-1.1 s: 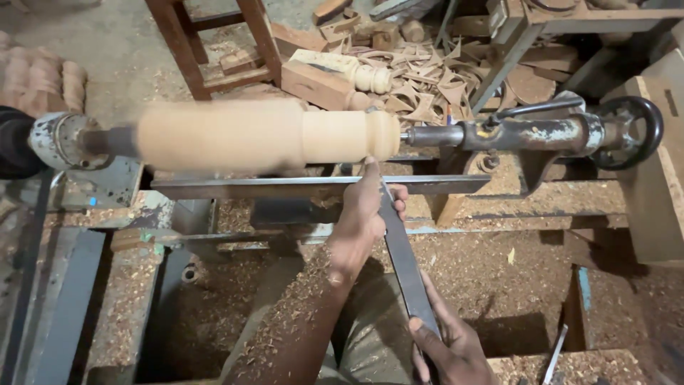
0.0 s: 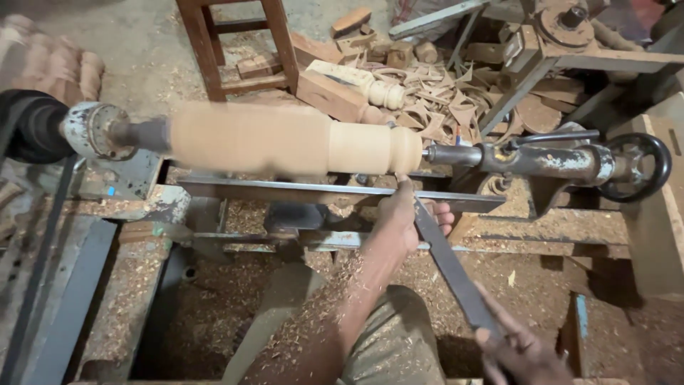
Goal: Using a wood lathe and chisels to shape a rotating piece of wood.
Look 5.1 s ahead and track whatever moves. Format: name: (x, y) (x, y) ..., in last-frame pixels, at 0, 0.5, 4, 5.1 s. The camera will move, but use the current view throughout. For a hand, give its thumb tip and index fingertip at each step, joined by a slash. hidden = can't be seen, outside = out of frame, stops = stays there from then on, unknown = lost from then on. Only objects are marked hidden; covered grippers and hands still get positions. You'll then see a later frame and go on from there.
long flat steel chisel: (453, 274) (447, 287) (437, 377) (427, 310)
left hand: (399, 177)/(429, 199) (393, 172)/(417, 187) (435, 269)/(453, 280) (420, 185)/(441, 217)
right hand: (480, 337)/(477, 293) (465, 343)/(466, 296) outside (420, 348)/(443, 299)

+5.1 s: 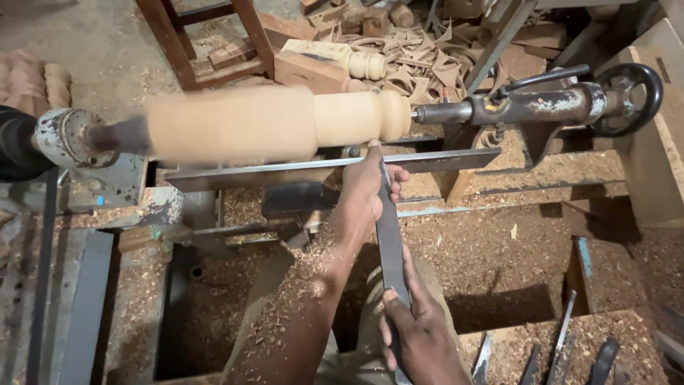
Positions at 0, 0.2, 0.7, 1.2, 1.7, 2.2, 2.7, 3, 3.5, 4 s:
long flat steel chisel: (392, 260) (394, 259) (381, 268) (375, 260) (369, 273) (369, 270) (387, 260) (374, 264) stops
left hand: (373, 140)/(398, 169) (367, 142)/(389, 163) (340, 151)/(368, 172) (329, 144)/(354, 164) (331, 148)/(355, 165) (334, 146)/(352, 159) (325, 150)/(354, 168) (322, 147)/(352, 165) stops
right hand: (384, 294)/(406, 245) (389, 294)/(407, 246) (382, 311)/(396, 257) (373, 294)/(386, 245) (359, 308)/(373, 251) (359, 307)/(378, 252) (391, 294)/(394, 244) (372, 300)/(382, 249) (361, 303)/(374, 250) (365, 298)/(378, 248)

